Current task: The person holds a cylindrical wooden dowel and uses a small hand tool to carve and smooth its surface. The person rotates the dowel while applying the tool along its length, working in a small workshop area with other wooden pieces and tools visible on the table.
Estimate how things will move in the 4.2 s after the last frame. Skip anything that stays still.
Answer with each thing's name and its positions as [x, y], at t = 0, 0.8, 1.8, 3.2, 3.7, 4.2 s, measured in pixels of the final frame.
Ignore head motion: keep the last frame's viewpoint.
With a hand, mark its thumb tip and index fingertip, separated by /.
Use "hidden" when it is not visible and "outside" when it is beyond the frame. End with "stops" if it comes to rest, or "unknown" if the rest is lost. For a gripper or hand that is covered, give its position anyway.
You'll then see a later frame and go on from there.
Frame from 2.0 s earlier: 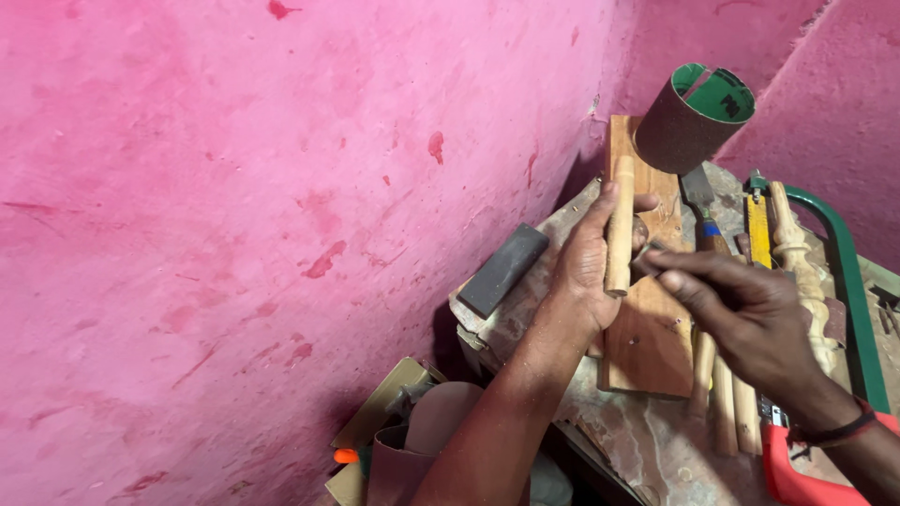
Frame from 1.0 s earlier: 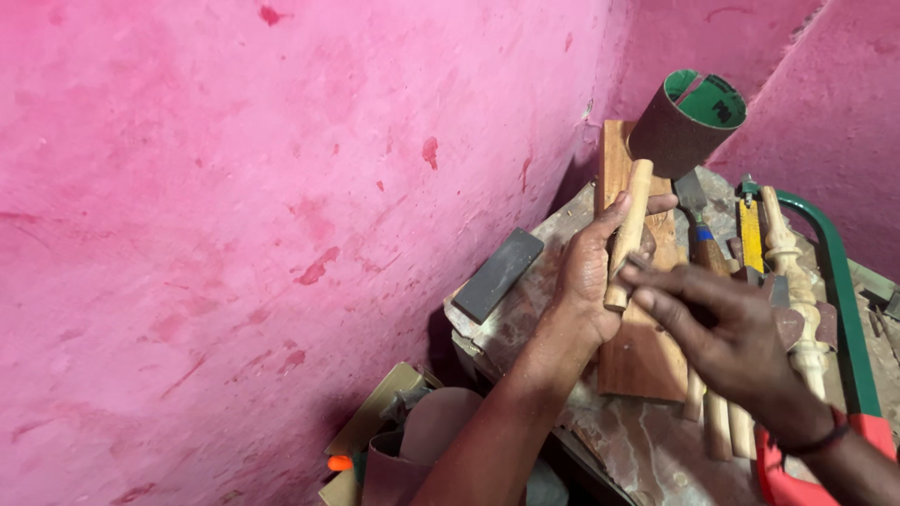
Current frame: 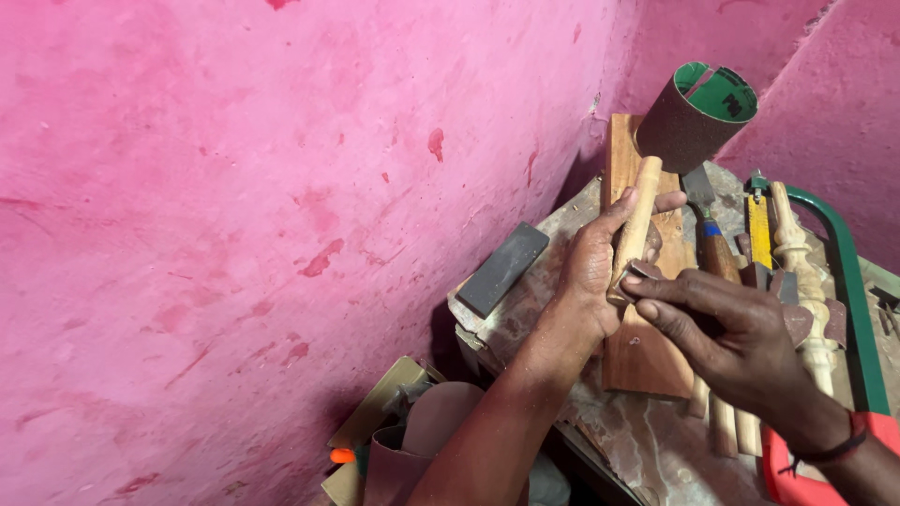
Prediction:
small folded sandpaper piece: [634, 275] [641, 261] [643, 258] [642, 259] [650, 262] [641, 270]
left hand: [630, 189]/[684, 197] [630, 188]/[681, 201] [637, 194]/[681, 205] [636, 195]/[683, 207] [649, 193]/[687, 192] [646, 193]/[688, 186]
right hand: [652, 311]/[635, 286] [659, 301]/[641, 277] [661, 297]/[642, 276] [661, 295]/[645, 273] [666, 289]/[651, 267] [659, 299]/[644, 282]

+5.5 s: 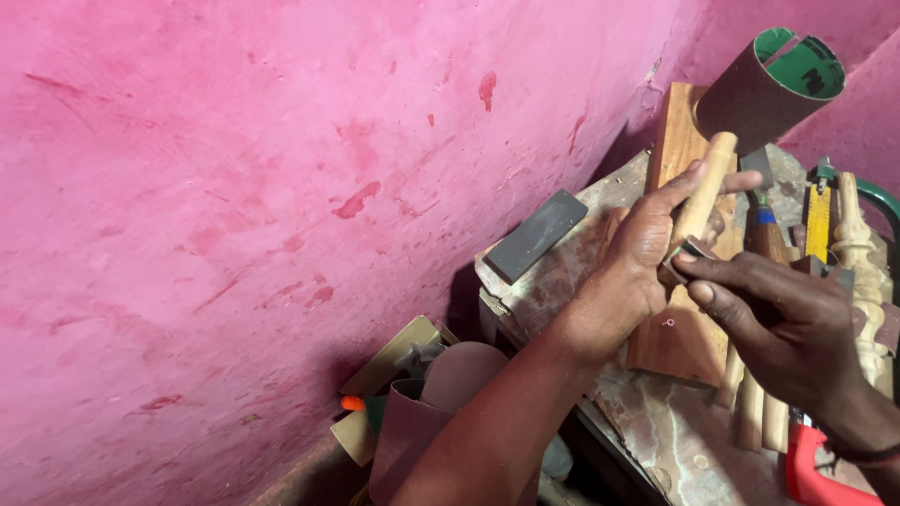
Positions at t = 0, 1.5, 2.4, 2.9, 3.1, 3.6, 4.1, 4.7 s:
light wooden dowel: [699, 207] [691, 206] [693, 218] [682, 220] stops
small folded sandpaper piece: [685, 254] [680, 260] [694, 235] [668, 273] [693, 238] [669, 266] [679, 254] [690, 242]
left hand: [693, 166]/[730, 164] [687, 162]/[741, 174] [678, 185]/[711, 178] [683, 173]/[742, 199] [682, 178]/[737, 200] [687, 168]/[743, 191] [682, 167]/[735, 187] [683, 170]/[731, 187]
right hand: [699, 288]/[690, 258] [692, 305]/[679, 274] [707, 279]/[696, 253] [680, 301]/[669, 274] [698, 283]/[685, 257] [685, 299]/[671, 282] [688, 291]/[676, 269] [699, 283]/[688, 258]

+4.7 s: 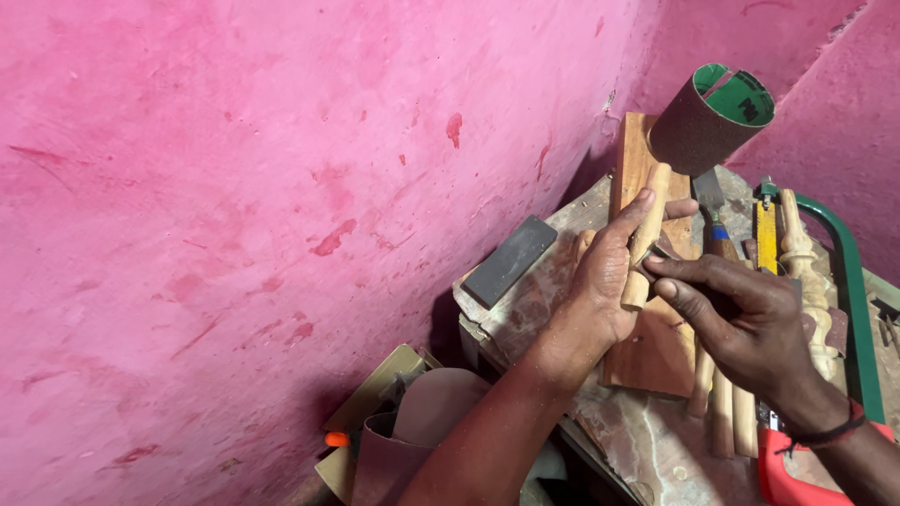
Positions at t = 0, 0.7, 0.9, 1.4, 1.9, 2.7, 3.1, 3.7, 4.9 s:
small folded sandpaper piece: [654, 259] [652, 266] [655, 259] [641, 287] [660, 256] [648, 281] [642, 291] [649, 281] [653, 266]
left hand: [642, 192]/[687, 206] [647, 191]/[690, 205] [646, 191]/[690, 206] [649, 189]/[687, 206] [651, 199]/[686, 212] [661, 194]/[693, 213] [658, 205]/[682, 222] [667, 210]/[689, 228] [669, 201]/[711, 230]
right hand: [665, 297]/[654, 274] [665, 299]/[651, 285] [666, 296]/[653, 275] [652, 320]/[638, 299] [668, 295]/[656, 271] [664, 315]/[656, 298] [656, 314]/[643, 294] [667, 316]/[653, 292] [677, 294]/[662, 278]

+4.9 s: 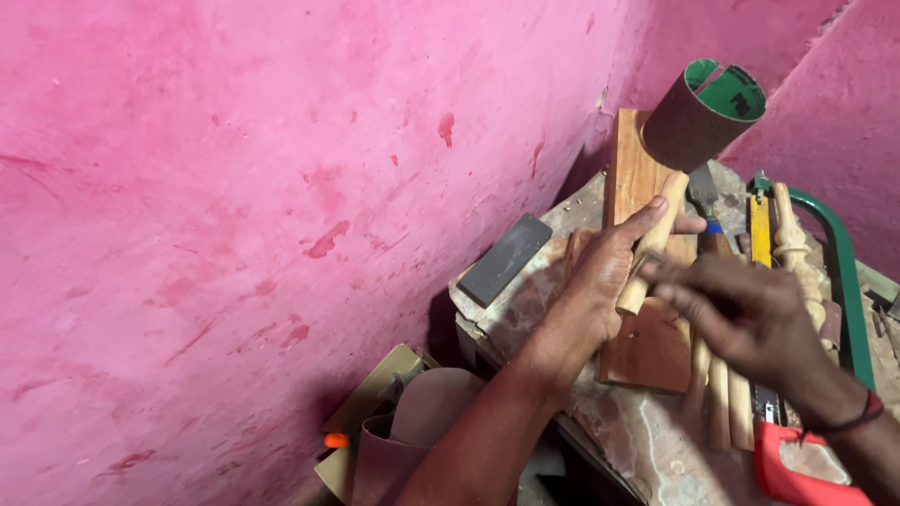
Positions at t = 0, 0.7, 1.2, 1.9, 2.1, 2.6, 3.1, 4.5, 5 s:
light wooden dowel: [654, 242] [636, 229] [626, 220] [626, 216] [645, 226] [629, 221] [656, 232] [642, 230] [640, 231]
left hand: [662, 198]/[704, 226] [618, 182]/[670, 201] [613, 182]/[661, 202] [616, 178]/[666, 195] [631, 184]/[674, 205] [617, 184]/[667, 203] [641, 188]/[683, 213] [636, 186]/[675, 211] [636, 193]/[667, 219]
right hand: [672, 290]/[656, 275] [658, 291]/[639, 265] [654, 302]/[636, 277] [660, 297]/[645, 271] [666, 291]/[650, 266] [661, 299]/[647, 272] [666, 293]/[652, 268] [666, 295]/[651, 275] [668, 300]/[655, 287]

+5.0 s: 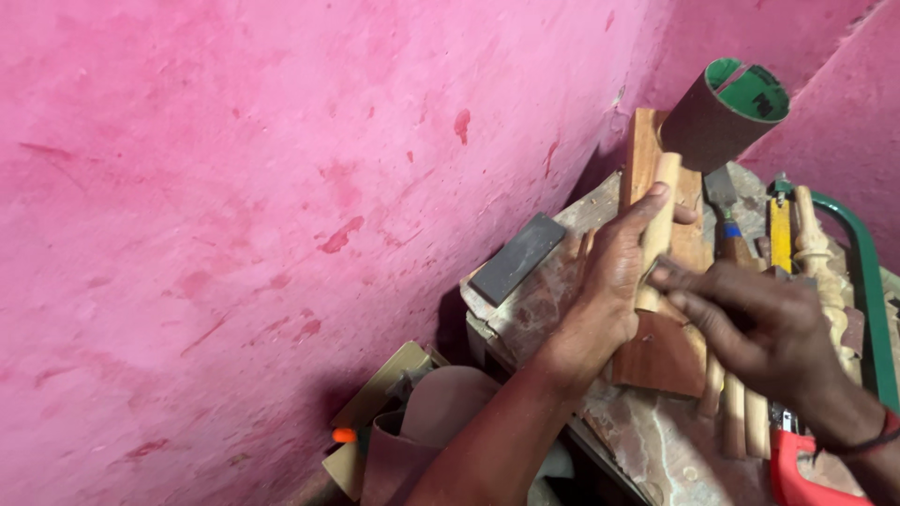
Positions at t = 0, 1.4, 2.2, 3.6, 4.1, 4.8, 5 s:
light wooden dowel: [657, 232] [667, 242] [671, 248] [670, 245] [668, 247] [668, 247] [663, 239]
small folded sandpaper piece: [661, 268] [659, 279] [678, 253] [665, 264] [673, 257] [680, 251] [653, 280]
left hand: [654, 193]/[685, 220] [673, 208]/[689, 235] [676, 203]/[705, 242] [664, 207]/[708, 236] [661, 204]/[710, 234] [658, 208]/[709, 235] [660, 199]/[708, 222]

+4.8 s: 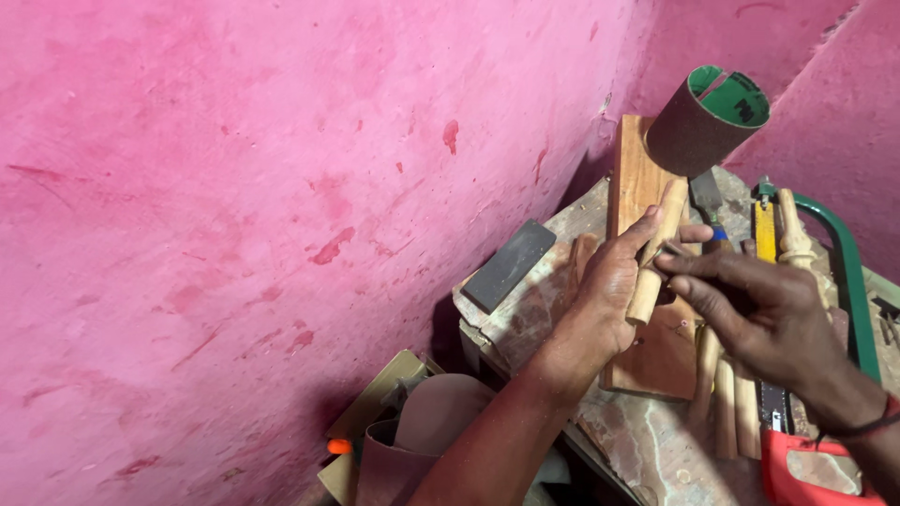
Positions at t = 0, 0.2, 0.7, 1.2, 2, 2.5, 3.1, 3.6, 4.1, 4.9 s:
light wooden dowel: [657, 250] [651, 243] [656, 247] [655, 248] [643, 241] [650, 242] [630, 219] [648, 236] [623, 227] [655, 237]
small folded sandpaper piece: [668, 254] [643, 284] [665, 253] [646, 285] [651, 267] [655, 256] [676, 263] [653, 269] [638, 287] [646, 285]
left hand: [646, 212]/[697, 238] [648, 204]/[695, 226] [646, 206]/[685, 231] [651, 204]/[689, 233] [632, 193]/[691, 213] [631, 202]/[687, 222] [609, 176]/[671, 200] [635, 182]/[675, 212] [605, 185]/[646, 199] [635, 191]/[673, 215]
right hand: [684, 298]/[666, 277] [664, 308]/[656, 298] [677, 295]/[660, 270] [670, 312]/[657, 304] [666, 306]/[653, 278] [671, 297]/[654, 271] [680, 309]/[666, 284] [666, 307]/[653, 284] [657, 320]/[642, 301] [666, 319]/[652, 299]

